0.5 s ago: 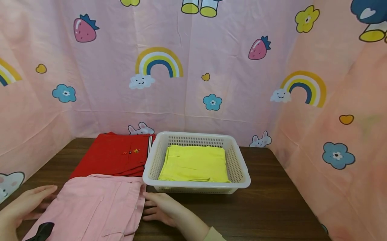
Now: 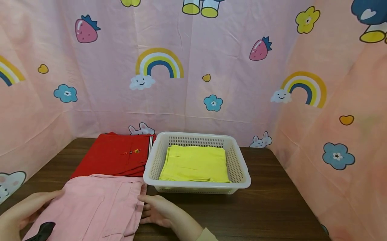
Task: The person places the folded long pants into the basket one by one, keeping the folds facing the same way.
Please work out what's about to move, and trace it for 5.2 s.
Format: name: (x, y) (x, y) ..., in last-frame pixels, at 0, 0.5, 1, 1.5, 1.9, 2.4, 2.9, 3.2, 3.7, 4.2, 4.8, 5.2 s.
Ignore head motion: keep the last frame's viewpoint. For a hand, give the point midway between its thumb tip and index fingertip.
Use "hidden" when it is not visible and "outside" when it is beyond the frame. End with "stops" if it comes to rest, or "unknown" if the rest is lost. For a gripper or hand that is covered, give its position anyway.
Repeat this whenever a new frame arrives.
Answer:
folded pink pants: (94, 210) (91, 210) (90, 210) (87, 208) (85, 202) (85, 195) (93, 189) (100, 185) (109, 175) (123, 166) (142, 158) (156, 155)
right hand: (131, 199) (122, 203) (121, 205) (120, 204) (118, 198) (120, 190) (125, 184) (130, 179) (142, 170) (154, 162) (172, 154) (184, 151)

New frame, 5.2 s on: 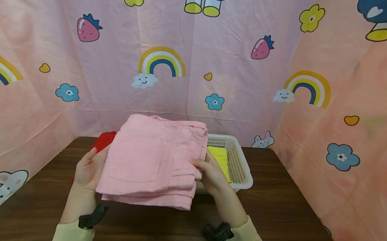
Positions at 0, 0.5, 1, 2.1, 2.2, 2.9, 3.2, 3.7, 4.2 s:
folded pink pants: (157, 155) (167, 153) (180, 152) (201, 150) (201, 150) (201, 144) (201, 144) (203, 146) (198, 147)
left hand: (105, 144) (127, 147) (138, 142) (159, 141) (159, 141) (148, 138) (146, 142) (174, 145) (176, 153)
right hand: (185, 151) (196, 150) (208, 149) (228, 146) (229, 146) (226, 143) (222, 142) (221, 143) (220, 145)

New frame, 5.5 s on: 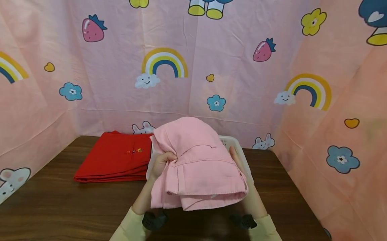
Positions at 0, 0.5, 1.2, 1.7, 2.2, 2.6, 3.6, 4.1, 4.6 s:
folded pink pants: (197, 159) (196, 161) (206, 148) (215, 143) (213, 145) (206, 147) (202, 154) (200, 158) (202, 149)
left hand: (169, 158) (165, 158) (160, 136) (165, 137) (184, 147) (182, 154) unknown

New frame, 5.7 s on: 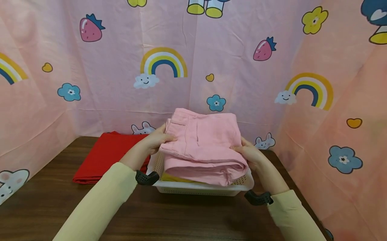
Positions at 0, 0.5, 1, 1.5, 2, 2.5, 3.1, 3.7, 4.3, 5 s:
folded pink pants: (202, 142) (202, 151) (201, 156) (202, 159) stops
left hand: (170, 130) (170, 142) (171, 145) (173, 149) (173, 154) (173, 155) (176, 161) (175, 167) (175, 168) (173, 159)
right hand: (224, 141) (221, 150) (219, 155) (221, 156) (218, 162) (216, 166) (213, 167) (213, 172) (214, 176) (212, 172)

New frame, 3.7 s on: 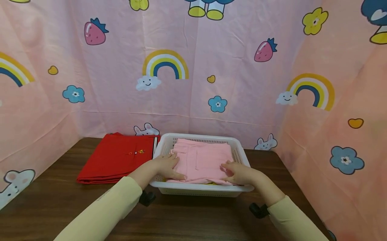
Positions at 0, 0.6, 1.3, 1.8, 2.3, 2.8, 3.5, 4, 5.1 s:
left hand: (176, 168) (177, 168) (175, 159) (175, 159) (174, 161) (174, 161) (176, 161) (178, 165) (176, 156)

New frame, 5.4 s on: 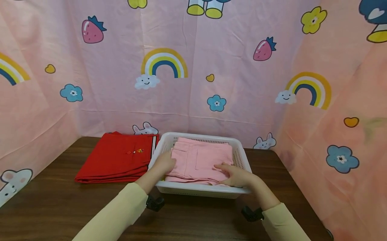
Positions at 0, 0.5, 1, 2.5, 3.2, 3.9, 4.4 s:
left hand: (168, 158) (165, 156) (180, 162) (173, 145) (169, 144) stops
right hand: (208, 174) (209, 173) (208, 175) (200, 184) (202, 190) (202, 190) (202, 186)

